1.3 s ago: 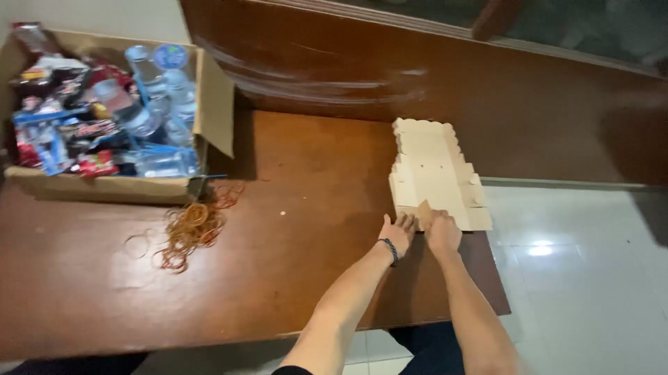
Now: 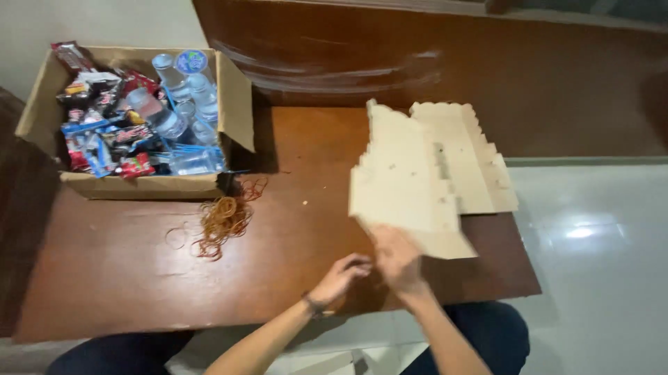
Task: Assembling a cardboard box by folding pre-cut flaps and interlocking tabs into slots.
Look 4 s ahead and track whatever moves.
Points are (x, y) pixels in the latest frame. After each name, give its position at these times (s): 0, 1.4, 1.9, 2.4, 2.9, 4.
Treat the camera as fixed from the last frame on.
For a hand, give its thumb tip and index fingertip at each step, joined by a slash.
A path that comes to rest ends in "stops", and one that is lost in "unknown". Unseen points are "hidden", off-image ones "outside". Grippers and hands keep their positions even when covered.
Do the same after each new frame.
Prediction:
flat die-cut cardboard box blank: (405, 179) (302, 226) stops
left hand: (364, 271)/(371, 262) (251, 292)/(249, 289) (247, 288)/(247, 282) (252, 288)/(251, 269) (256, 285)/(254, 266) (270, 273)/(280, 269)
right hand: (384, 244)/(376, 234) (349, 276)/(353, 273) (352, 277)/(356, 272) (343, 283)/(343, 265) (339, 286)/(341, 265) (318, 272)/(316, 269)

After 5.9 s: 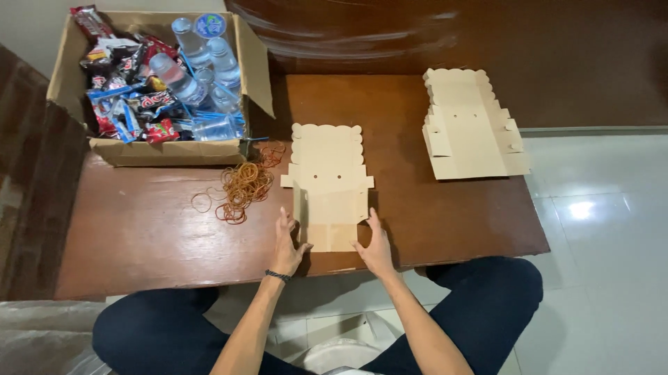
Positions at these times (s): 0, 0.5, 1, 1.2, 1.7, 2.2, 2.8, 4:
flat die-cut cardboard box blank: (328, 189) (328, 188) (328, 189) (328, 188) (327, 189) (328, 205) (330, 209) (329, 213)
left hand: (309, 243)/(281, 207) (312, 248)/(303, 194) (307, 240)/(307, 188) (311, 244)/(304, 190) (314, 244)/(301, 205) (313, 252)/(307, 230) (309, 242)/(305, 229) (308, 231)/(289, 207)
right hand: (351, 243)/(373, 208) (340, 243)/(358, 196) (343, 243)/(352, 189) (343, 243)/(351, 191) (341, 241)/(347, 211) (343, 256)/(350, 233) (349, 243)/(358, 231) (350, 230)/(365, 203)

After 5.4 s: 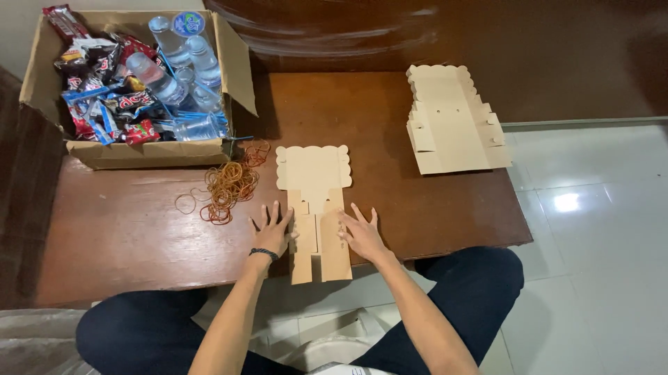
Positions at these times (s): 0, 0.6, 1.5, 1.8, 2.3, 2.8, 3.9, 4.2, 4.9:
flat die-cut cardboard box blank: (315, 213) (319, 227) (321, 229) (321, 228) (320, 227) (319, 225) (322, 224) (321, 223) (321, 195)
left hand: (296, 230)/(292, 208) (294, 220)/(296, 220) (298, 222)/(289, 194) (296, 220)/(290, 184) (288, 198)/(288, 175) (294, 212)/(289, 184) (292, 290)/(277, 256) (294, 305)/(291, 264) (297, 265)/(299, 253)
right hand: (338, 233)/(334, 214) (342, 225)/(339, 219) (338, 221)/(342, 193) (337, 221)/(342, 184) (338, 222)/(339, 171) (336, 220)/(338, 182) (361, 276)/(363, 243) (347, 297)/(355, 254) (343, 267)/(345, 249)

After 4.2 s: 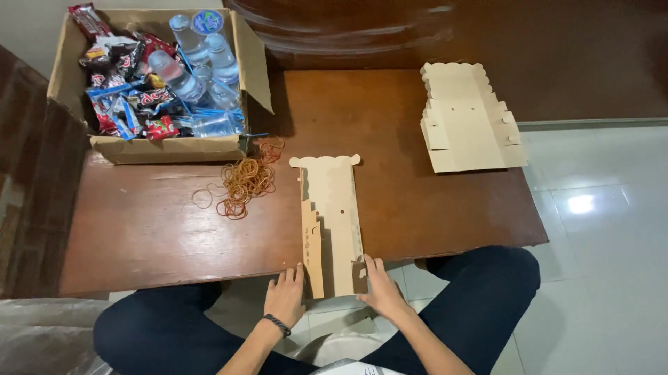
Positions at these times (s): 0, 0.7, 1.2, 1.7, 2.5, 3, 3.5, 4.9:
flat die-cut cardboard box blank: (330, 224) (330, 196) (331, 194) (333, 198) (328, 201) stops
left hand: (302, 305)/(299, 264) (305, 266)/(307, 253) (325, 268)/(326, 249) (317, 255)/(322, 242) (302, 277)/(314, 251) (299, 264)/(310, 243) (299, 261)/(310, 237) (306, 272)/(311, 236)
right hand: (355, 299)/(364, 255) (351, 268)/(353, 250) (342, 265)/(343, 249) (348, 259)/(346, 243) (360, 272)/(345, 244) (357, 269)/(340, 238) (350, 272)/(340, 236) (350, 272)/(343, 238)

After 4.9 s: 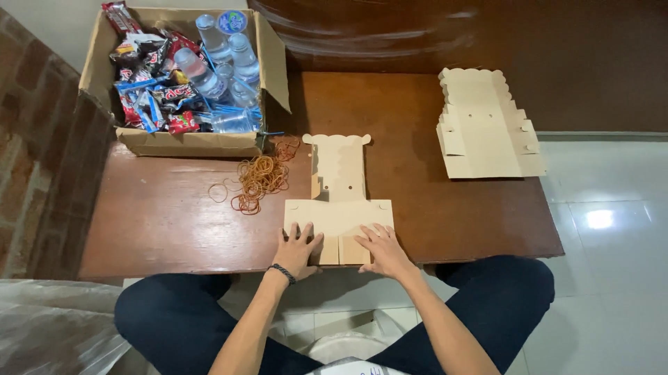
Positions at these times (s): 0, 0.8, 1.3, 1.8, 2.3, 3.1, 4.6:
left hand: (315, 270)/(322, 234) (320, 256)/(319, 232) (324, 249)/(321, 241) (321, 233)/(311, 239) (315, 226)/(311, 225) (318, 231)/(318, 229) (317, 236)/(321, 231)
right hand: (360, 273)/(353, 238) (357, 268)/(355, 237) (372, 252)/(359, 239) (359, 232)/(369, 244) (359, 231)/(368, 223) (360, 231)/(363, 221) (338, 255)/(359, 233)

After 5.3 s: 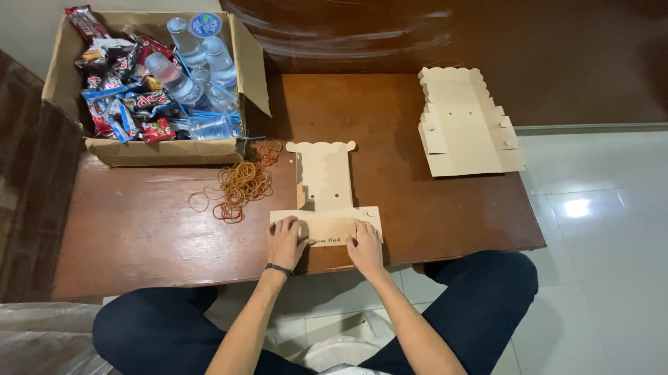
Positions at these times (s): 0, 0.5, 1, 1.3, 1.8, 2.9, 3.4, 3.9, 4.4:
flat die-cut cardboard box blank: (325, 200) (325, 199) (324, 198) (326, 198) (327, 198) (325, 197) (323, 195) (324, 218) (323, 229)
left hand: (311, 238)/(301, 226) (306, 238)/(304, 210) (302, 242)/(308, 223) (303, 245)/(309, 223) (305, 244)/(310, 225) (312, 240)/(311, 231) (321, 247)/(314, 232) (326, 244)/(315, 228) (316, 243)/(305, 217)
right hand: (348, 235)/(351, 223) (342, 225)/(354, 203) (320, 204)/(317, 197) (315, 195)/(337, 177) (295, 191)/(319, 173) (341, 167)/(357, 158) (346, 170)/(354, 165) (356, 211)/(351, 208) (347, 244)/(352, 229)

